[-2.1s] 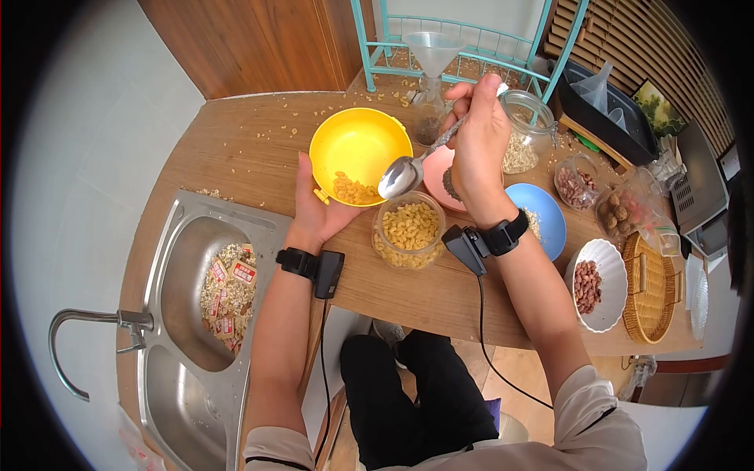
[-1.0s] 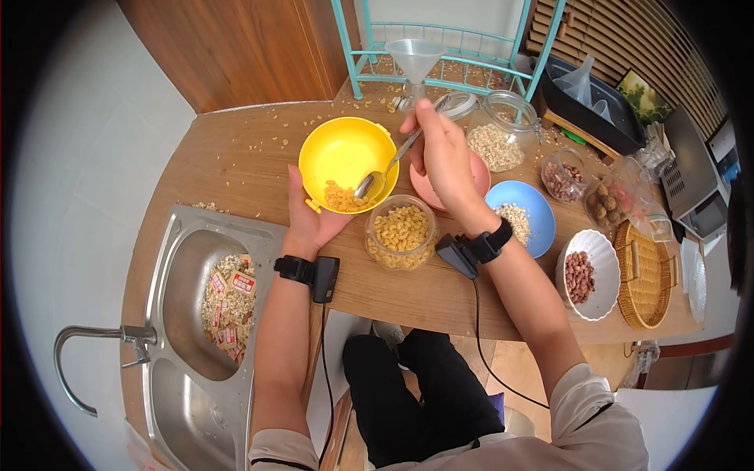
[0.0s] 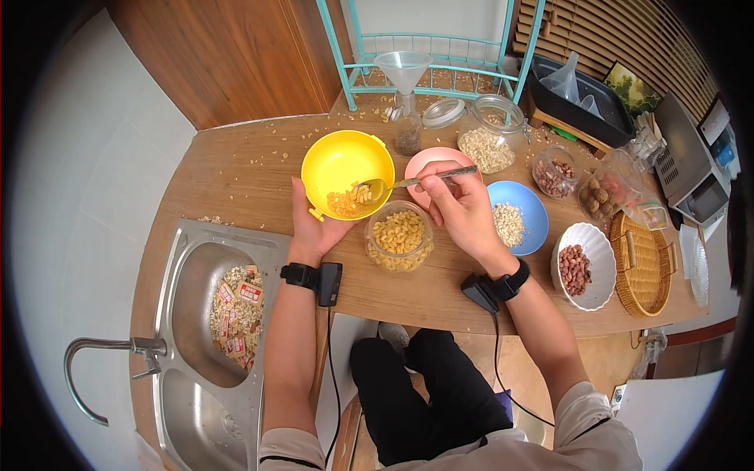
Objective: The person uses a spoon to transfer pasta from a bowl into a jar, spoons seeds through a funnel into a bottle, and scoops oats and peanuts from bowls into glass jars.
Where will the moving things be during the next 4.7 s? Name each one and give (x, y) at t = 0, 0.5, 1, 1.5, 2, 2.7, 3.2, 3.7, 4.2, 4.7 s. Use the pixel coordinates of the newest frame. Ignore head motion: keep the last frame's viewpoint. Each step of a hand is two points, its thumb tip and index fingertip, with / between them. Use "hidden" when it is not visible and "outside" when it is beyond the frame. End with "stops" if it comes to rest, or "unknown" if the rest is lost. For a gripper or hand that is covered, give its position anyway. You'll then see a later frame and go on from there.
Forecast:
metal spoon: (413, 181) (416, 190) (413, 191) (408, 185) (404, 186) (438, 174) (451, 183) (449, 185) (447, 186) (439, 185)
right hand: (425, 181)/(418, 178) (432, 197)/(425, 196) (425, 198)/(419, 195) (429, 176)/(415, 181) (426, 176)/(412, 183) (477, 151)/(458, 163) (493, 157)/(473, 168) (487, 158)/(467, 173) (486, 160)/(464, 173) (492, 159)/(468, 170)

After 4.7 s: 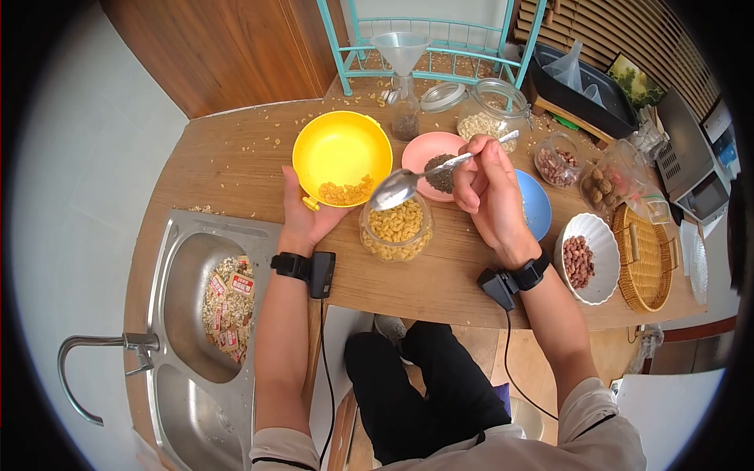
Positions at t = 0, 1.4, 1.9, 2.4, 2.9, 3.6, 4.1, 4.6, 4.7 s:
metal spoon: (439, 168) (401, 180) (404, 174) (406, 173) (410, 169) (433, 168) (441, 173) (429, 156) (423, 159)
right hand: (496, 142)/(470, 153) (430, 175)/(409, 180) (435, 170)/(414, 177) (438, 168)/(417, 174) (444, 162)/(423, 165) (480, 144)/(458, 154) (487, 143)/(466, 156) (472, 152)/(447, 154) (465, 157)/(440, 159)

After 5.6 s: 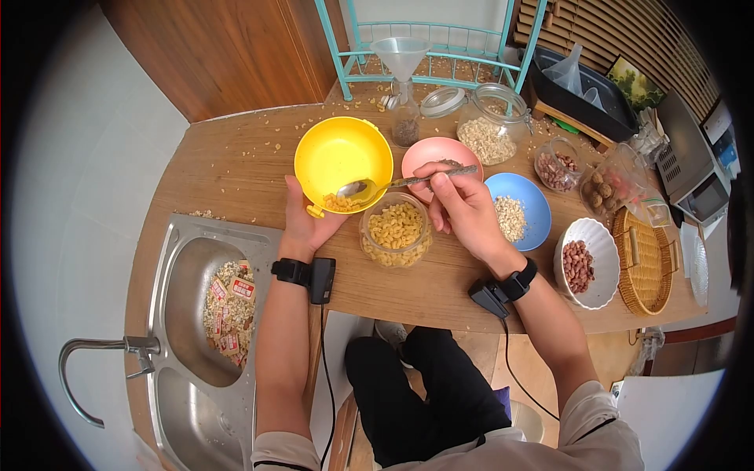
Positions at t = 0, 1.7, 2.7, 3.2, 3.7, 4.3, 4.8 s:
metal spoon: (404, 181) (440, 180) (406, 173) (401, 180) (396, 186) (398, 183) (404, 179)
right hand: (435, 176)/(414, 179) (482, 150)/(463, 161) (443, 171)/(417, 172) (435, 175)/(412, 181) (429, 182)/(407, 187) (430, 178)/(410, 178) (443, 169)/(422, 170)

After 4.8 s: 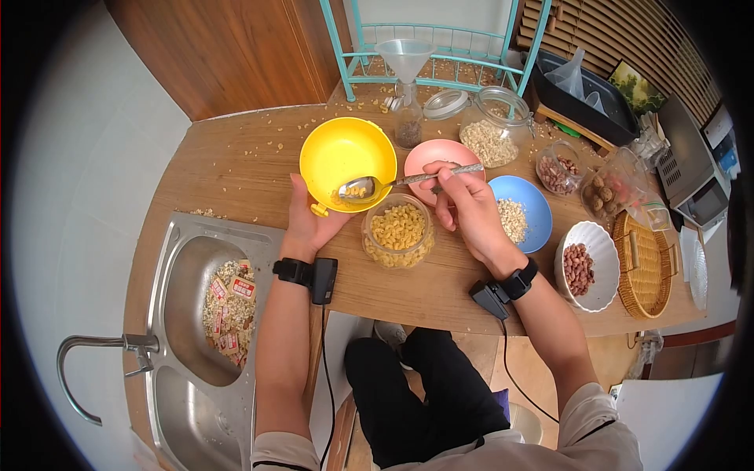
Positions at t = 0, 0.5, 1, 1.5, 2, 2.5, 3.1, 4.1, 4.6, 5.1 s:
metal spoon: (408, 180) (426, 175) (442, 186) (429, 165) (413, 174) (410, 178) (399, 186) (391, 197) stops
right hand: (446, 171)/(425, 172) (471, 158)/(451, 163) (480, 157)/(461, 169) (475, 157)/(454, 158) (446, 174)/(427, 176) (440, 177)/(423, 179) (427, 188)/(410, 179) (415, 205)/(402, 193) (415, 202)/(403, 192) (417, 198)/(405, 187)

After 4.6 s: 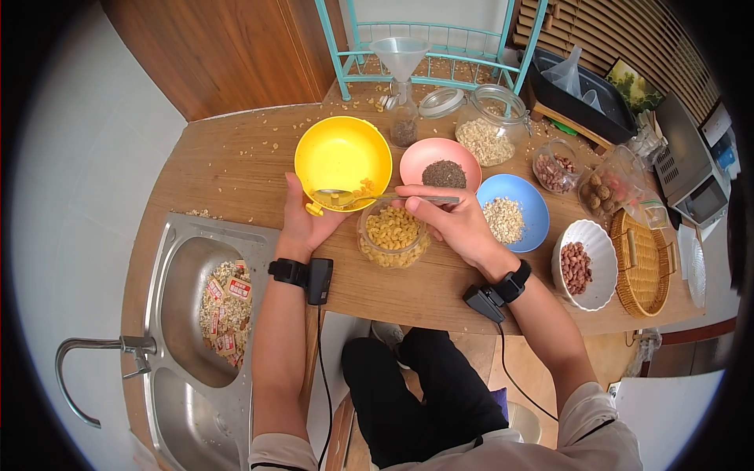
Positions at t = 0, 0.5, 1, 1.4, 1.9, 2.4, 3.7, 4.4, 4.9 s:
metal spoon: (385, 198) (387, 193) (393, 184) (397, 181) (398, 182) (390, 188) (393, 187) (402, 179) (413, 175)
right hand: (410, 202)/(398, 192) (412, 198)/(400, 186) (418, 196)/(409, 183) (422, 190)/(412, 179) (424, 187)/(411, 180) (418, 192)/(405, 182) (419, 188)/(408, 180) (431, 179)/(419, 173) (447, 169)/(432, 168)

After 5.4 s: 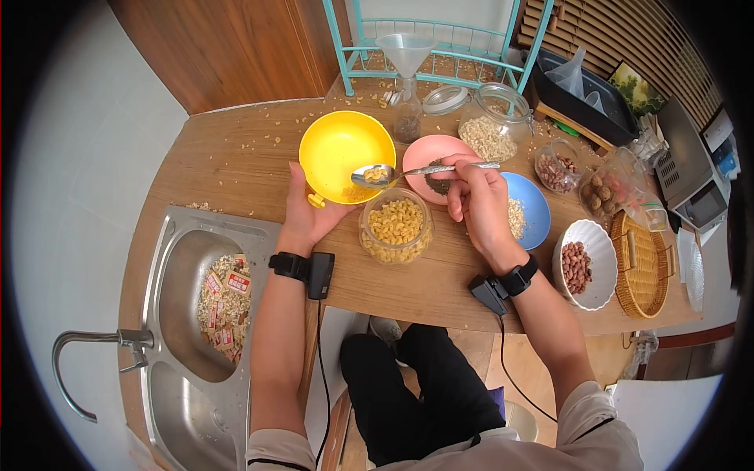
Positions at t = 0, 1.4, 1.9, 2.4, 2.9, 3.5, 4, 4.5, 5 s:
metal spoon: (423, 171) (435, 173) (438, 172) (421, 163) (407, 176) (395, 186) (403, 178) (404, 178) (424, 167)
right hand: (461, 164)/(444, 164) (478, 153)/(459, 160) (482, 152)/(465, 159) (457, 164)/(436, 163) (436, 176)/(420, 176) (423, 186)/(410, 178) (431, 178)/(417, 172) (433, 175)/(421, 173) (470, 157)/(452, 161)

